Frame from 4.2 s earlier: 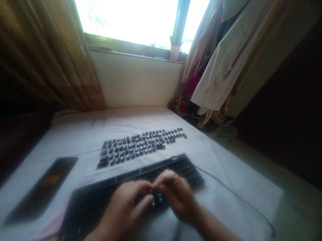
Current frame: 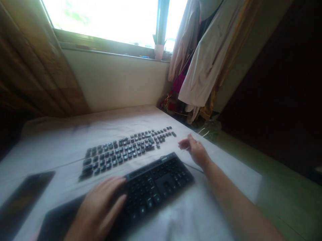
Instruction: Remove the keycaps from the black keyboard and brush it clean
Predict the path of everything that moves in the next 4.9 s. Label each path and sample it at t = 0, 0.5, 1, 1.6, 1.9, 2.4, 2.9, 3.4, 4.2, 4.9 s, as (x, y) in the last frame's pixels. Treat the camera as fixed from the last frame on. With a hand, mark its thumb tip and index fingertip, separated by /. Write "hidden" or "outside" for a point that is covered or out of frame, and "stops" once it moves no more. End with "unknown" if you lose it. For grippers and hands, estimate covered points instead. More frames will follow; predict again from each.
wire keycap puller: (190, 138) (185, 162) (185, 161) (182, 169) (182, 174) (186, 170) (190, 159) (165, 173) (156, 186) (171, 143)
small black keycap: hidden hidden hidden hidden hidden hidden (177, 164) (146, 186) (144, 190) (163, 144)
left hand: (121, 199)/(124, 181) (121, 221)/(126, 183) (118, 222)/(124, 183) (118, 223)/(126, 185) (119, 224)/(126, 185) (118, 223)/(126, 184) (120, 223)/(127, 184) (146, 197)/(146, 183) (148, 194)/(145, 189) (142, 195)/(143, 183)
right hand: (189, 133)/(177, 146) (174, 169)/(176, 167) (176, 171)/(176, 170) (174, 179)/(177, 184) (173, 182)/(176, 185) (178, 175)/(178, 179) (179, 163)/(179, 165) (152, 180)/(152, 183) (144, 195)/(145, 190) (162, 149)/(160, 147)

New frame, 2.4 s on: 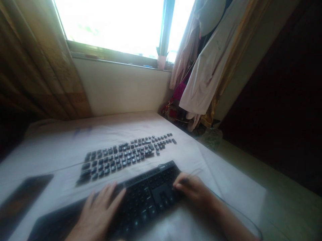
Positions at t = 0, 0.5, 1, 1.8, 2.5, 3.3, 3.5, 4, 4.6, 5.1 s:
wire keycap puller: (185, 180) (189, 168) (163, 181) (154, 196) (170, 151) (169, 149) (169, 149) (187, 157) (191, 170) (182, 173)
small black keycap: hidden (175, 173) (144, 194) (142, 198) (162, 151) stops
left hand: (112, 235)/(124, 192) (114, 234)/(124, 192) (143, 207)/(144, 192) (145, 203)/(142, 198) (139, 204)/(141, 191) (139, 205)/(143, 197) (139, 206)/(143, 199) (141, 208)/(143, 204) (142, 211)/(143, 206) (141, 230)/(150, 207)
right hand: (177, 184)/(176, 188) (178, 171)/(178, 174) (150, 189)/(149, 192) (141, 205)/(142, 199) (161, 156)/(160, 154) unknown

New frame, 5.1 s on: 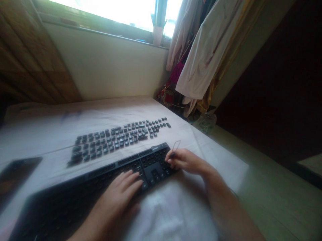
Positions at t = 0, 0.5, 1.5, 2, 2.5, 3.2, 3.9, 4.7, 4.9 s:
wire keycap puller: (173, 153) (177, 154) (154, 172) (159, 165) (148, 179) (145, 178) (164, 134) stops
small black keycap: hidden hidden (135, 186) (139, 186) (134, 180) (136, 181) (159, 134) stops
left hand: (133, 201)/(142, 183) (134, 196)/(141, 183) (138, 191)/(140, 183) (133, 188)/(135, 182) (134, 188)/(135, 172) (131, 190)/(137, 169) (126, 188)/(134, 168) (127, 189)/(136, 170) (128, 190)/(136, 171)
right hand: (167, 163)/(167, 164) (167, 163)/(168, 160) (136, 180)/(141, 178) (143, 173)/(143, 175) (135, 187)/(130, 183) (139, 184)/(133, 182) (158, 135)/(158, 132) unknown

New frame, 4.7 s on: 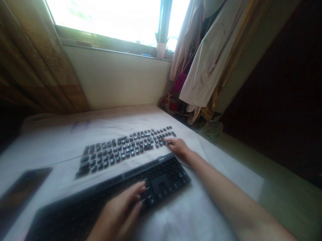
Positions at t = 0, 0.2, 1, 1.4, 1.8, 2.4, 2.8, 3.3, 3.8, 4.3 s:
wire keycap puller: (171, 142) (171, 142) (191, 151) (194, 162) (183, 165) (207, 157) (195, 158) (184, 170) (180, 144) (179, 143)
small black keycap: hidden hidden hidden hidden hidden (190, 167) (189, 164) (181, 174) (175, 144) (175, 144)
left hand: (135, 204)/(144, 183) (136, 204)/(144, 184) (141, 210)/(149, 202) (141, 208)/(149, 201) (143, 210)/(150, 202) (144, 211)/(150, 202) (145, 210)/(150, 202) (143, 209)/(150, 201) (142, 211)/(150, 202) (143, 212)/(150, 202)

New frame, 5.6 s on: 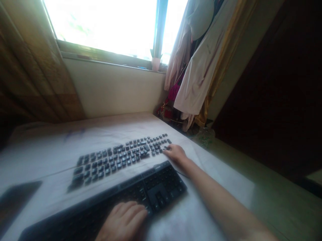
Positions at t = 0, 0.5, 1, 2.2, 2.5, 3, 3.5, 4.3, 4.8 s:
wire keycap puller: hidden (185, 144) (163, 169) (115, 210) (84, 238) outside outside outside outside
left hand: (141, 224)/(147, 213) (142, 221)/(148, 213) (135, 239)/(140, 228) (22, 232)/(59, 208) (38, 231)/(56, 214) (47, 238)/(63, 220) (47, 238)/(66, 219) (48, 240)/(68, 223) outside/(69, 225)

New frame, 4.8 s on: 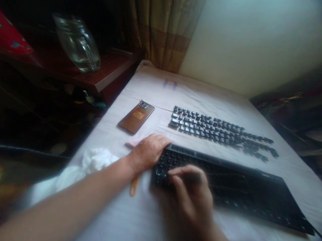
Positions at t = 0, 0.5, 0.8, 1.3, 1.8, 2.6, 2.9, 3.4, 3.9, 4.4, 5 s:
wire keycap puller: (192, 178) (206, 172) (201, 172) (197, 162) (193, 138) (195, 135) (231, 159) (202, 173) (192, 187) (184, 187) (184, 199)
wide black keycap: (167, 175) (182, 162) (179, 159) (178, 149) (178, 132) (173, 133) stops
left hand: (164, 146)/(172, 145) (183, 162)/(170, 159) (176, 157)/(168, 161) (174, 147)/(169, 154) (166, 137)/(164, 141) (164, 142)/(166, 139) (165, 142)/(166, 140) (165, 143)/(167, 141) stops
right hand: (175, 176)/(177, 172) (191, 167)/(192, 164) (188, 166)/(189, 163) (191, 161)/(185, 149) (182, 137)/(179, 133) (183, 131)/(181, 130) (236, 144)/(210, 159) (191, 173)/(185, 171) (183, 183)/(180, 181) (172, 184)/(175, 185) (180, 190)/(172, 188)

